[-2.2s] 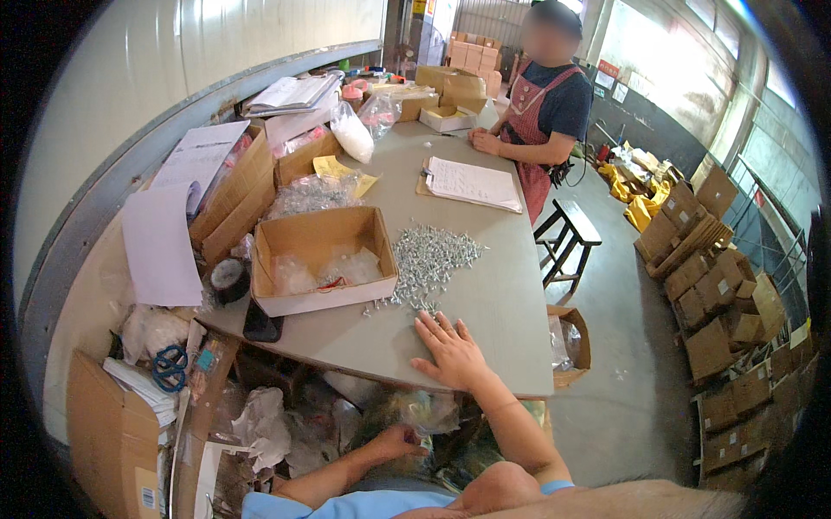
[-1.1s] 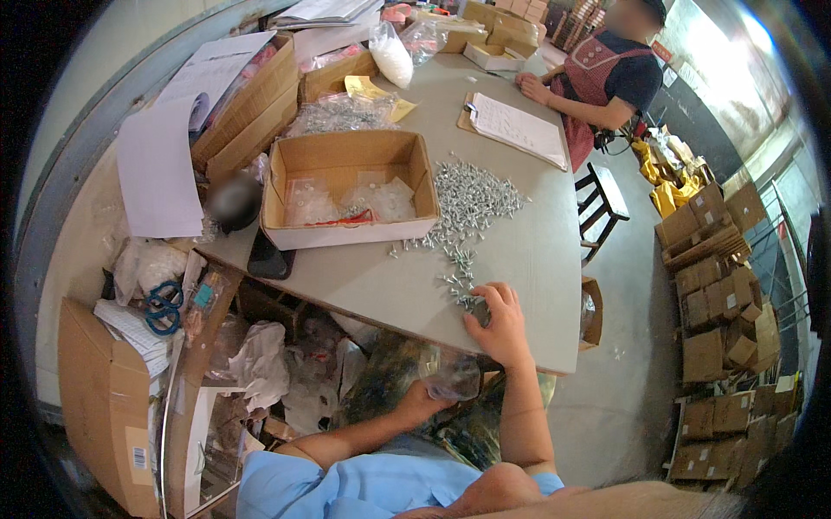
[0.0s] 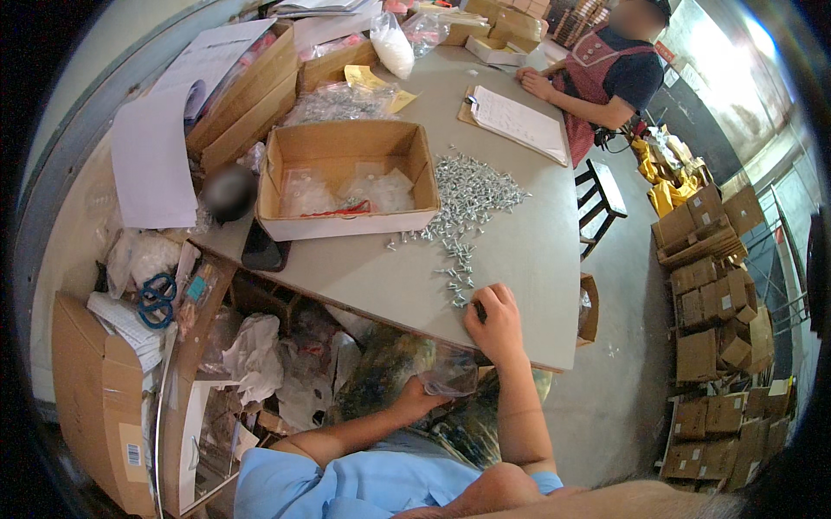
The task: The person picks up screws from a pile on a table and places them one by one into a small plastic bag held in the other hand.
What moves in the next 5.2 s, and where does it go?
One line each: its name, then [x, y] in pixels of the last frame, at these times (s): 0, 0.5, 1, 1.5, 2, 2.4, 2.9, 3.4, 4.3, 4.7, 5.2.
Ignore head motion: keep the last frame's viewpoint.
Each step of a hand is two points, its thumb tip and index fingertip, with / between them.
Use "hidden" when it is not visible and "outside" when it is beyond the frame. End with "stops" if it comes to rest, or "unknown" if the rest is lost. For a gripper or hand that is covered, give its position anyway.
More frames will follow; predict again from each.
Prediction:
right hand: [473, 307]/[478, 299] [456, 333]/[462, 319] [454, 326]/[461, 322] [461, 318]/[465, 315] [464, 340]/[466, 336] [466, 287]/[469, 275] [467, 332]/[469, 325] [444, 275]/[446, 268] [468, 275]/[473, 270] [462, 325]/[467, 317] [469, 344]/[471, 339]

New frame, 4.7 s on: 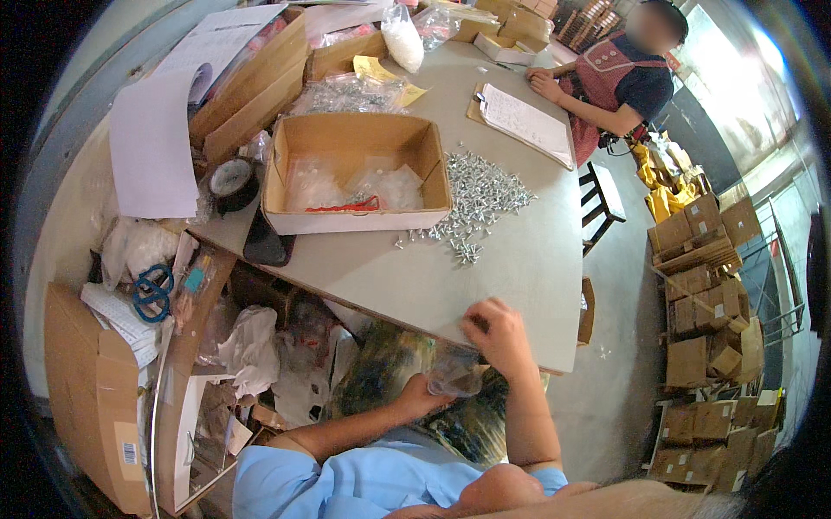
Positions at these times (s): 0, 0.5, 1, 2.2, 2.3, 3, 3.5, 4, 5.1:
small clear plastic bag: [439, 389] [425, 381] [387, 392] [386, 186] [378, 92] hidden hidden hidden hidden
small clear plastic bag: hidden hidden hidden hidden hidden hidden [358, 180] [352, 168] [405, 390]
left hand: [454, 398]/[454, 382] [447, 385]/[441, 373] [388, 418]/[394, 398] [407, 191]/[398, 191] [393, 116]/[387, 110] [363, 196]/[364, 187] [356, 186]/[357, 179] [360, 177]/[358, 163] [407, 403]/[401, 398]
right hand: [467, 325]/[472, 318] [474, 345]/[476, 340] [414, 403]/[408, 393] [487, 352]/[492, 350] [492, 343]/[497, 343] [493, 342]/[495, 335] [478, 297]/[491, 267] [435, 310]/[452, 258] [477, 310]/[481, 296]

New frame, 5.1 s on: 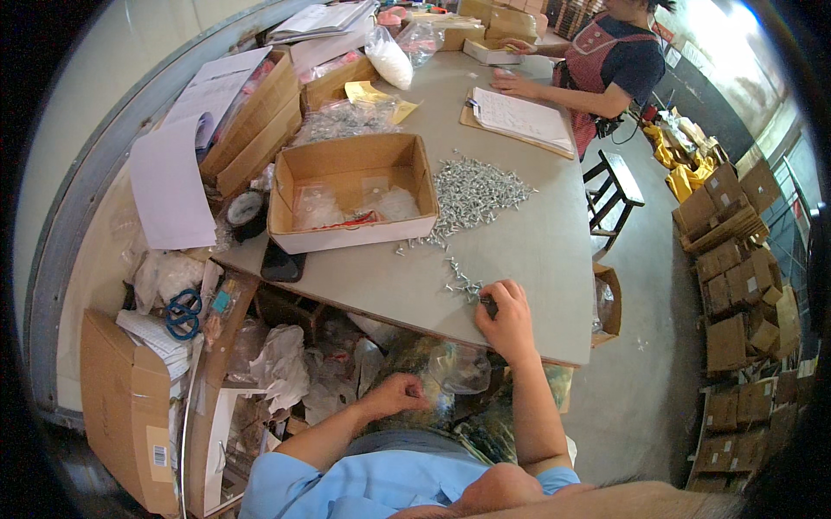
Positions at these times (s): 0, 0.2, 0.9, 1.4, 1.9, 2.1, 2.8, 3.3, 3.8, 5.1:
small clear plastic bag: [426, 393] [444, 393] [455, 392] [458, 390] [461, 390] [460, 390] [464, 391] [462, 393] [461, 392] [449, 396]
left hand: [429, 406]/[422, 401] [454, 409]/[450, 401] [470, 400]/[469, 389] [472, 398]/[471, 390] [475, 398]/[474, 387] [474, 400]/[476, 390] [476, 400]/[477, 389] [477, 404]/[478, 391] [476, 405]/[478, 392] [445, 389]/[445, 383]
right hand: [485, 307]/[487, 293] [486, 307]/[489, 293] [480, 337]/[482, 324] [479, 300]/[486, 288] [470, 297]/[472, 282] [471, 293]/[472, 283] [464, 270]/[473, 265] [455, 263]/[462, 247] [460, 316]/[463, 310] [457, 397]/[464, 389]

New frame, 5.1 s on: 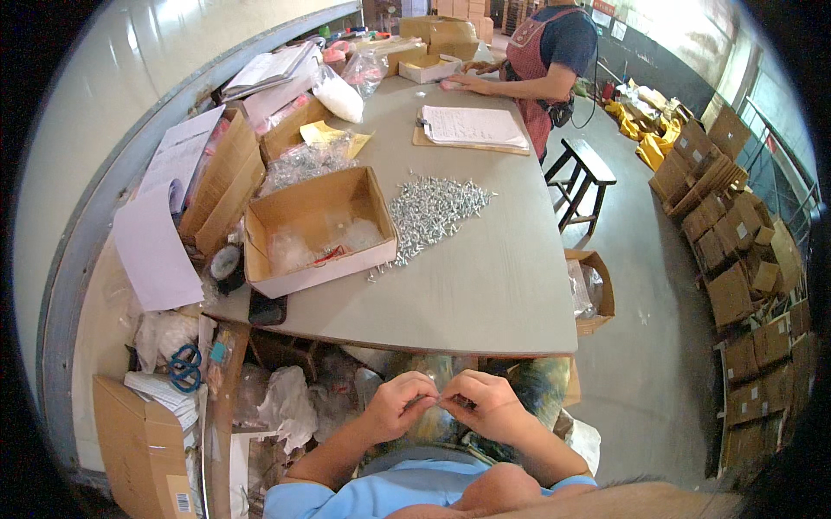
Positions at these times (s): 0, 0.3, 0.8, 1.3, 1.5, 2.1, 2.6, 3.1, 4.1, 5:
small clear plastic bag: [438, 407] [442, 404] [311, 166] hidden hidden hidden hidden hidden hidden hidden
small clear plastic bag: hidden hidden hidden hidden [368, 229] [354, 211] [353, 289] [352, 385] [379, 399] [447, 403]
pile of silver screws: [430, 210] [430, 210] [430, 210] [436, 208] [436, 207] [433, 232] stops
left hand: [434, 402]/[433, 395] [440, 402]/[435, 395] [322, 165]/[317, 162] [345, 240]/[354, 227] [361, 231]/[370, 219] [348, 205]/[347, 204] [361, 296]/[364, 271] [345, 369]/[346, 364] [377, 390]/[376, 391] [463, 411]/[460, 397]
right hand: [445, 407]/[450, 398] [447, 407]/[449, 399] [482, 375]/[483, 371] [423, 234]/[424, 211] [408, 243]/[408, 225] [440, 324]/[449, 279] [436, 331]/[441, 287] [419, 328]/[428, 282] [481, 303]/[478, 288] [466, 313]/[467, 305]

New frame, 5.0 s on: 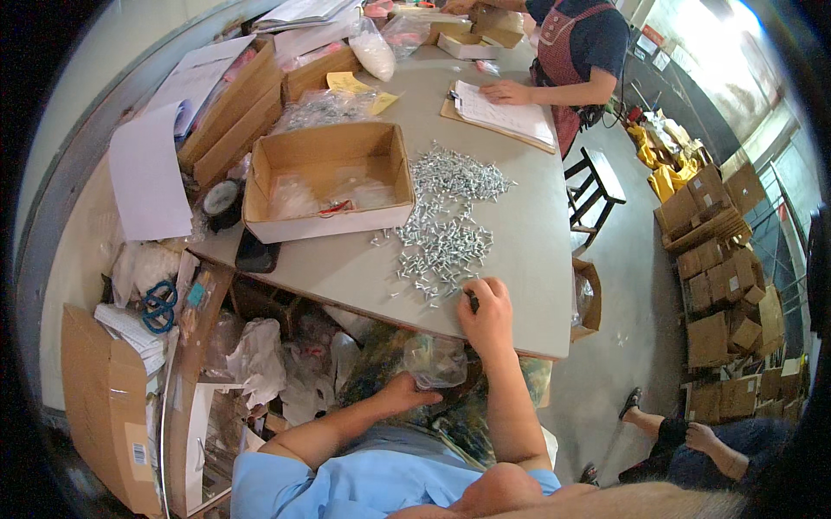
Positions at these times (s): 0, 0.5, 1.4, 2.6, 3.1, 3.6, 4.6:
left hand: [440, 397]/[439, 381] [447, 393]/[443, 380] [450, 394]/[448, 385] [452, 396]/[451, 387] [450, 396]/[448, 386] [447, 391]/[446, 373] [410, 392]/[409, 372]
right hand: [467, 297]/[469, 289] [456, 291]/[461, 283] [433, 296]/[444, 291] [469, 301]/[470, 288] [472, 286]/[474, 273] [462, 329]/[466, 326] [421, 393]/[423, 383]

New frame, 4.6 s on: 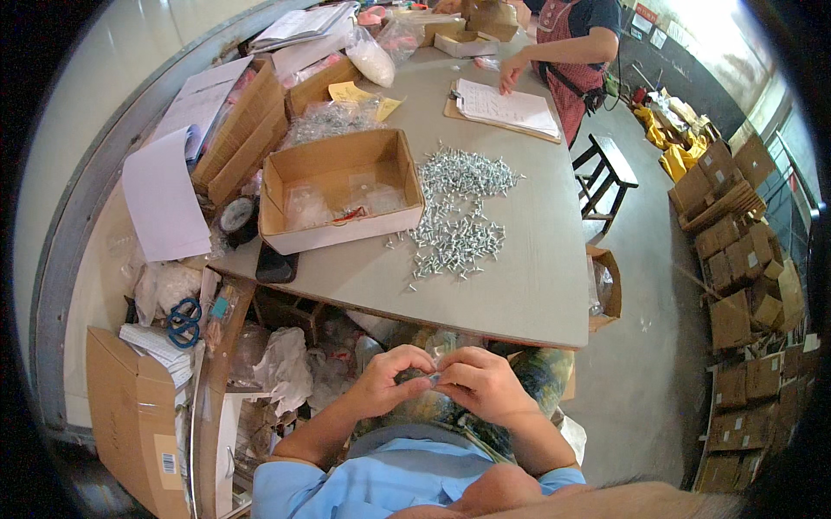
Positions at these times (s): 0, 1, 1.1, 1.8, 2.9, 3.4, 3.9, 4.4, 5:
small clear plastic bag: hidden hidden [389, 198] [383, 196] [445, 391] [450, 382] [450, 378] stops
left hand: [432, 388]/[430, 369] [384, 166]/[386, 159] [374, 192]/[380, 189] [380, 191]/[379, 187] [446, 398]/[445, 390] [467, 388]/[468, 369] stops
right hand: [442, 388]/[444, 378] [491, 320]/[498, 321] [492, 321]/[497, 320] [512, 296]/[509, 274] [494, 300]/[492, 277] [486, 325]/[485, 317] [461, 313]/[466, 303] [461, 282]/[463, 270] [456, 287]/[455, 269]

